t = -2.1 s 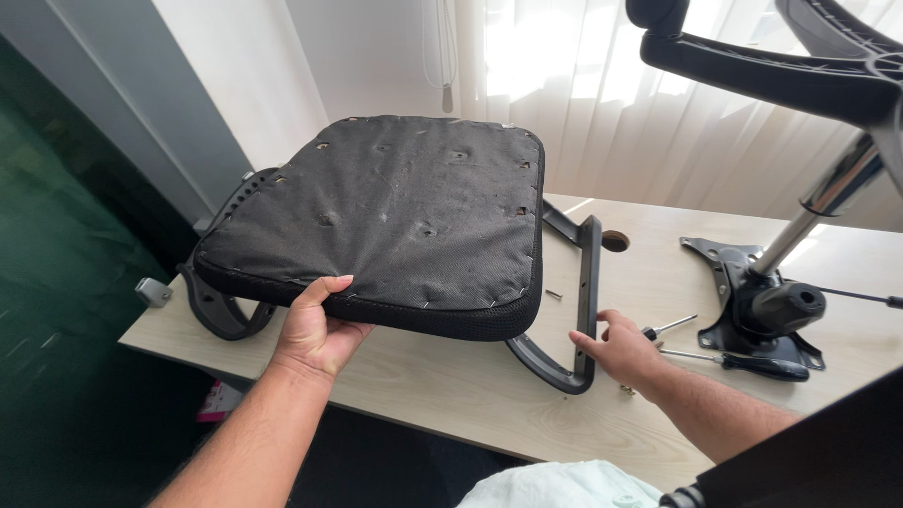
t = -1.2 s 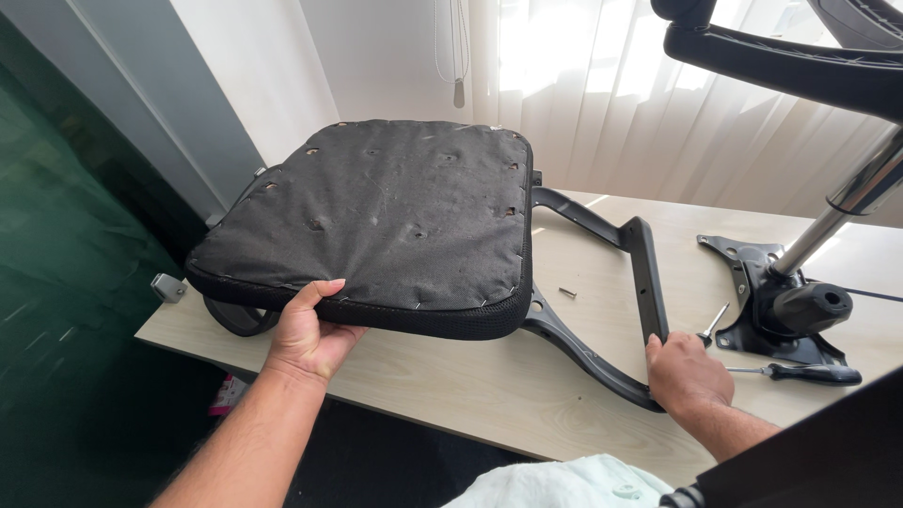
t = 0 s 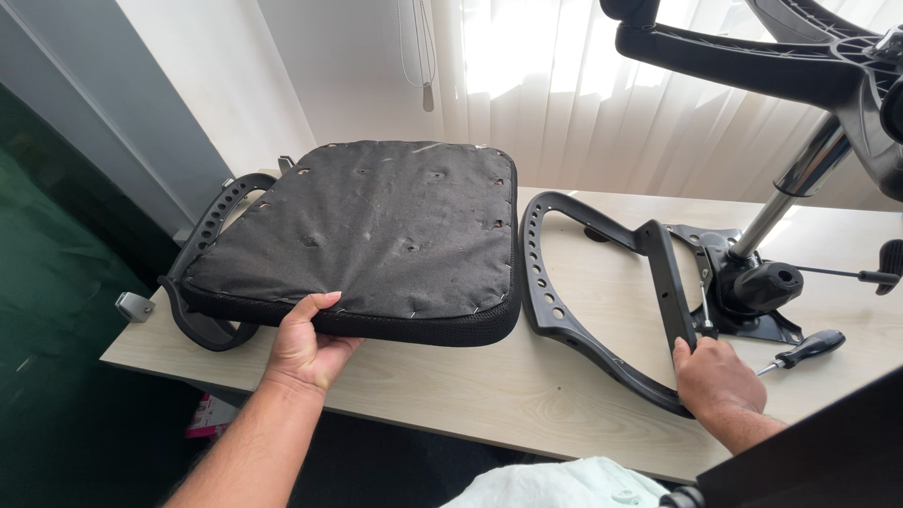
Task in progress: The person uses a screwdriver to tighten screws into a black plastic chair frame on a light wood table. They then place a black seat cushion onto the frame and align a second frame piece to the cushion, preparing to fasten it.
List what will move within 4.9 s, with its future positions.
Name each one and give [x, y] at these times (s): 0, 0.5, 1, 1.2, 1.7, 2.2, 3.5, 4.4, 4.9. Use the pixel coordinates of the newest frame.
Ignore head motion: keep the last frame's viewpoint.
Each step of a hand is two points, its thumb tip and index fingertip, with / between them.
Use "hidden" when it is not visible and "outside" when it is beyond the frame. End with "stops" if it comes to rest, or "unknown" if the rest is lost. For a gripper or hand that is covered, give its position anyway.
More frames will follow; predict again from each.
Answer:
black seat cushion: [370, 236] [382, 242] [392, 264] [406, 273] [421, 276] [423, 280] [437, 288] stops
black plastic armrest frame: [607, 296] [629, 301] stops
slim black-handled screwdriver: [707, 322] hidden hidden hidden hidden [735, 380] stops
left hand: [332, 294]/[341, 288] [349, 296]/[354, 286] [363, 330]/[371, 321] [376, 344]/[385, 335] [411, 354]/[415, 358] [409, 357]/[409, 397] [365, 383]/[368, 334] [353, 357]/[366, 324] [355, 355]/[369, 321]
right hand: [681, 345]/[699, 365] [709, 352]/[727, 380] [708, 357]/[728, 383] [708, 357]/[729, 382] [699, 351]/[731, 355] [596, 318]/[612, 301] [455, 355]/[462, 314] stops

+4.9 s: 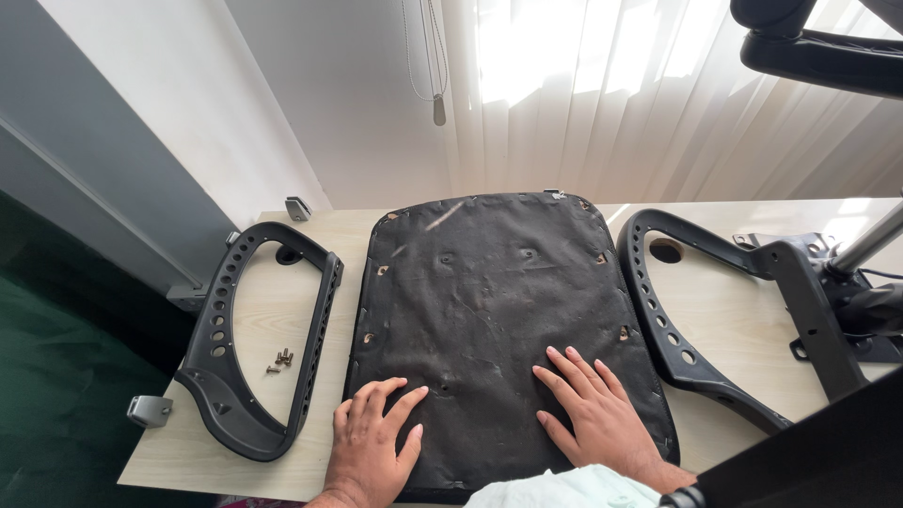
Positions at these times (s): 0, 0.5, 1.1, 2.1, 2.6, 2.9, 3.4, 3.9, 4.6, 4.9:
black plastic armrest frame: [727, 313] [727, 313] [727, 313] [727, 313] [727, 313] [727, 313] [727, 313] [727, 313] [741, 326] [744, 328]
left hand: [417, 433]/[423, 386] [419, 434]/[424, 388] [422, 433]/[426, 387] [388, 398]/[379, 362] [264, 381]/[265, 354] [270, 371]/[261, 351] [471, 410]/[458, 342] [484, 458]/[479, 359] unknown
right hand: [540, 417]/[536, 367] [545, 420]/[540, 367] [546, 417]/[540, 363] [545, 408]/[537, 353] [526, 408]/[523, 377] [529, 419]/[525, 383] [593, 395]/[605, 357] [591, 410]/[601, 351] [688, 389]/[689, 357] [684, 385]/[686, 368]

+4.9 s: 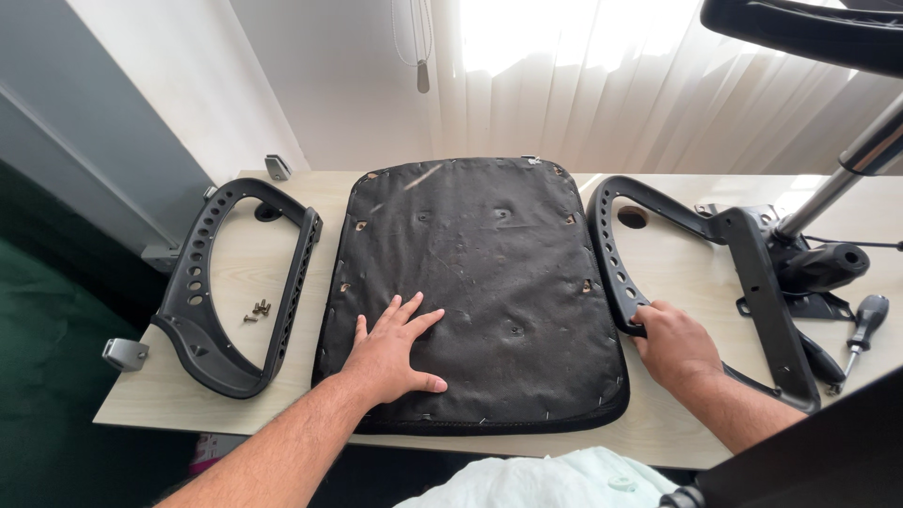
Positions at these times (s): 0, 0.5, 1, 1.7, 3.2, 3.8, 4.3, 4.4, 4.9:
black plastic armrest frame: [691, 285] [695, 257] [645, 213] [602, 234] [631, 245] stops
right hand: [634, 338]/[637, 323] [655, 291]/[667, 281] [684, 181]/[694, 180] [726, 238]/[677, 237] [629, 254]/[617, 248] [624, 254]/[616, 246] [625, 252]/[618, 249] [632, 251]/[626, 247] [632, 253]/[623, 250]

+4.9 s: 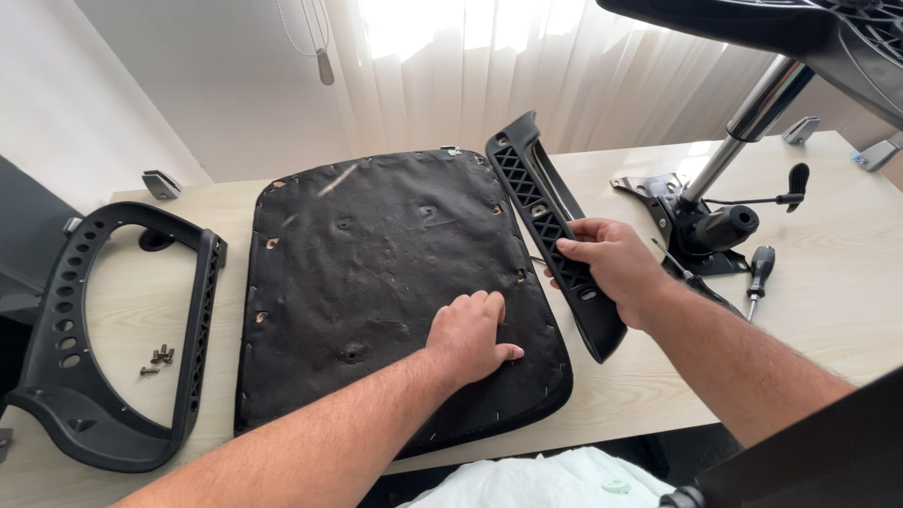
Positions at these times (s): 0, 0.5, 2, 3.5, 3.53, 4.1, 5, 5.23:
black seat cushion: [399, 294] [399, 294] [399, 294] [399, 281] [399, 281] [389, 295] [375, 315] [371, 320]
black plastic armrest frame: [556, 234] [560, 228] [586, 238] [550, 228] [550, 227] [554, 247] [581, 268] [582, 272]
left hand: [520, 355]/[495, 325] [521, 311]/[477, 280] [439, 316]/[406, 272] [414, 299]/[385, 258] [414, 299]/[385, 258] [418, 314]/[391, 271] unknown
right hand: [561, 241]/[552, 240] [560, 239]/[553, 238] [533, 222]/[535, 261] [524, 196]/[520, 222] [524, 196]/[519, 223] [518, 229]/[520, 258] [538, 285]/[540, 294] [544, 282]/[546, 286]

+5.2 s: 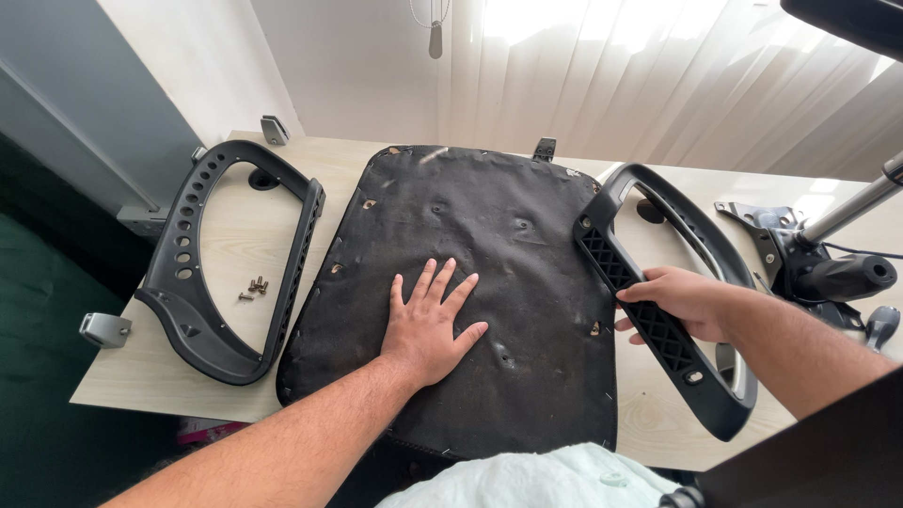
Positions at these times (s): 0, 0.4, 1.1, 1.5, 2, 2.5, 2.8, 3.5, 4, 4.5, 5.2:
black seat cushion: [461, 299] [470, 300] [470, 300] [470, 300] [470, 300] [469, 298] [475, 297] [503, 307] [551, 284] [564, 267] [557, 279]
black plastic armrest frame: [666, 294] [672, 282] [554, 199] [488, 179] [445, 149] [426, 124] [419, 124] [408, 131] [390, 169] [389, 164] [388, 206]
left hand: [482, 326]/[469, 276] [485, 308]/[468, 262] [534, 280]/[517, 263] [497, 238]/[479, 231] [473, 198]/[452, 209] [439, 154]/[432, 164] [429, 153]/[422, 164] [420, 154]/[409, 165] [413, 169]/[404, 185] [405, 163]/[401, 176] [410, 211]/[377, 184]
right hand: [623, 295]/[621, 300] [629, 306]/[627, 306] [577, 274]/[573, 263] [569, 204]/[584, 154] [571, 251]/[580, 230] [584, 312]/[603, 345] [596, 304]/[609, 334] [621, 326]/[600, 329] [686, 320]/[658, 342] [714, 320]/[682, 329] [708, 327]/[678, 332]

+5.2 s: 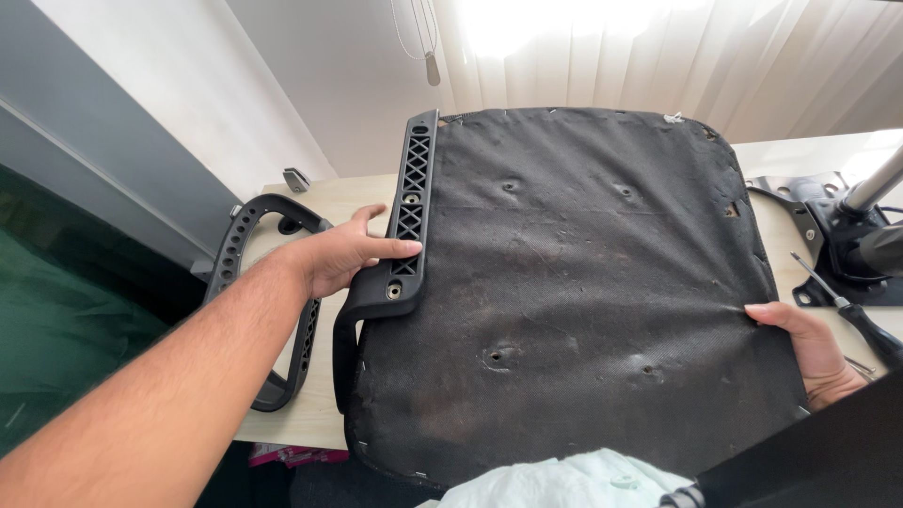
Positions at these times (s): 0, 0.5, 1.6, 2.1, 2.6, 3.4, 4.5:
black seat cushion: [571, 285] [573, 257] [556, 261] [553, 261] [541, 249] [539, 223] [538, 214]
black plastic armrest frame: [395, 240] [388, 234] [400, 243] [403, 240] [400, 237] [406, 230] [407, 192]
left hand: [412, 241]/[385, 221] [415, 227]/[413, 206] [429, 258]/[419, 207] [431, 259]/[414, 206] [421, 245]/[413, 206] [422, 243]/[412, 197] [429, 244]/[410, 194]
right hand: [753, 312]/[722, 322] [743, 258]/[721, 277] [625, 189]/[656, 145] [385, 130]/[367, 90] [391, 103]/[365, 75] [425, 102]/[377, 70] unknown

